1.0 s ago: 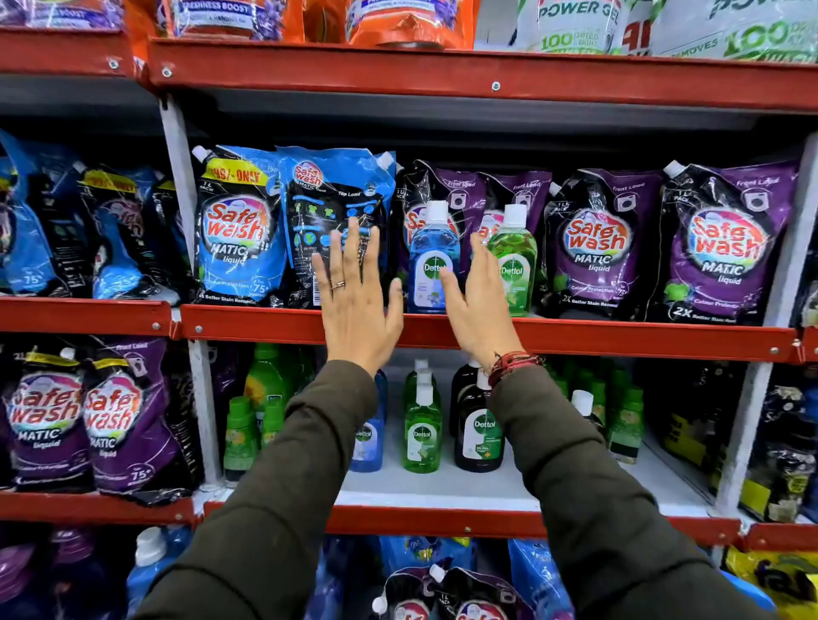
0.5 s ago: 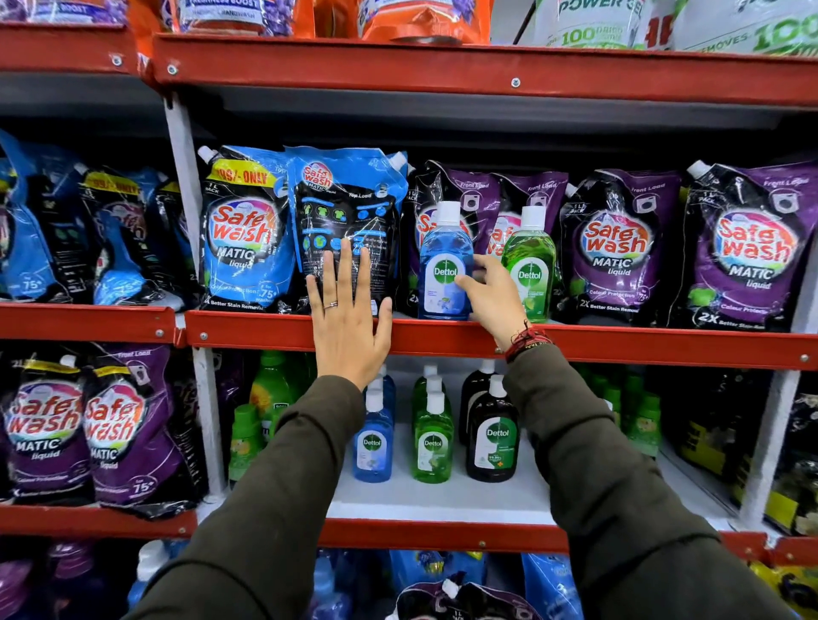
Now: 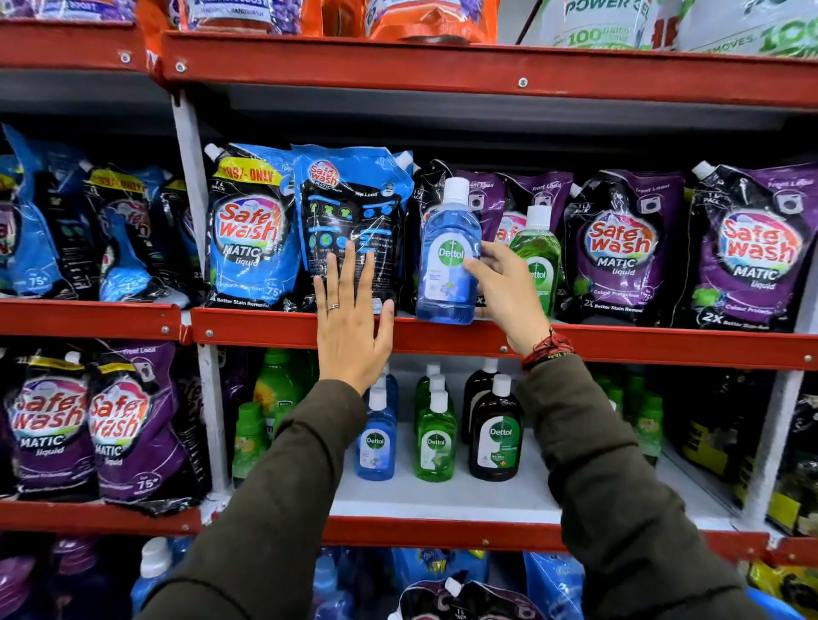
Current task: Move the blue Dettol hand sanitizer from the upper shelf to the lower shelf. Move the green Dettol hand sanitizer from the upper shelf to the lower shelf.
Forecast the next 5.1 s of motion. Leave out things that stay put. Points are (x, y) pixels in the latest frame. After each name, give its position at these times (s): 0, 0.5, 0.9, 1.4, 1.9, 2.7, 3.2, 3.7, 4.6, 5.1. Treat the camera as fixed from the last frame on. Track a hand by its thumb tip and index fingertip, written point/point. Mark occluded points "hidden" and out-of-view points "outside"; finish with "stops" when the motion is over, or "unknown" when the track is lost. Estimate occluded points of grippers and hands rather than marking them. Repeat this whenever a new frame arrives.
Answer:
blue Dettol bottle: (450, 260) (415, 371) (382, 448) (368, 463) stops
green Dettol bottle: (538, 268) (538, 268) (538, 268) (538, 268) (538, 268) (538, 268) (531, 270) (535, 247) (470, 441) (443, 461)
left hand: (385, 299)/(365, 253) (359, 389)/(352, 345) (349, 486)/(337, 455) (349, 499)/(331, 476) (348, 495)/(327, 465) (453, 367)/(433, 319) (469, 328)/(448, 282) (468, 329)/(447, 282) (435, 486)/(418, 441) (430, 535)/(414, 495)
right hand: (466, 260)/(470, 250) (432, 374)/(433, 351) (400, 455)/(402, 433) (385, 468)/(390, 453) (392, 468)/(396, 451) (505, 357)/(515, 333) (528, 274)/(542, 267) (546, 244)/(553, 231) (481, 448)/(487, 426) (454, 468)/(461, 449)

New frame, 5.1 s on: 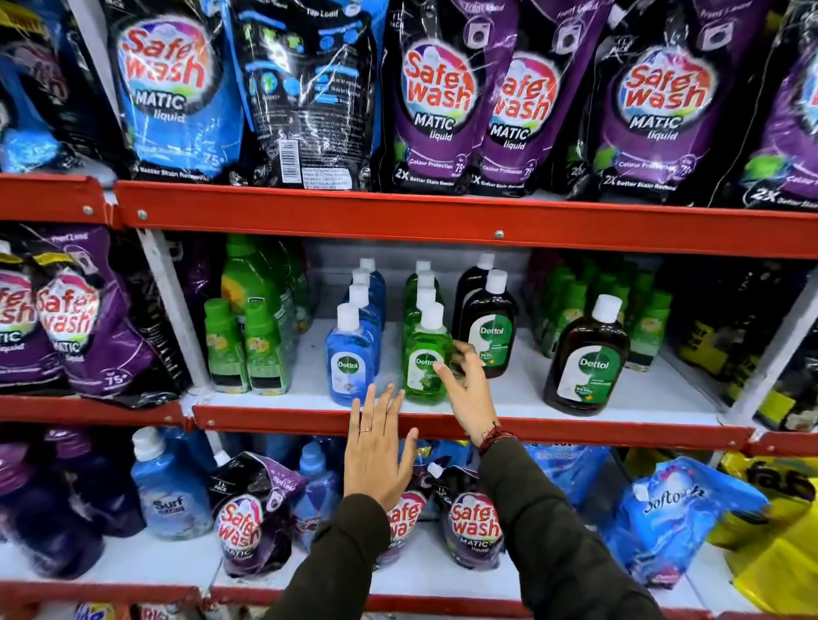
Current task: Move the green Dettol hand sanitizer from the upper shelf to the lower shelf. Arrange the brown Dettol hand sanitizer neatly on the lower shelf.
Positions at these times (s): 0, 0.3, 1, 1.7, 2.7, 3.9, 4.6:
brown Dettol bottle: (588, 362) (588, 362) (590, 362) (523, 348) (505, 354) stops
left hand: (412, 428)/(397, 391) (411, 429)/(400, 395) (410, 427)/(396, 397) (410, 427)/(396, 398) (512, 380)/(467, 344) (407, 342)/(398, 336) (410, 350)/(403, 337)
right hand: (439, 366)/(448, 348) (437, 365)/(446, 347) (579, 360)/(626, 346) (521, 362)/(535, 341) (535, 344)/(530, 337) (457, 360)/(454, 347) (448, 360)/(449, 342)

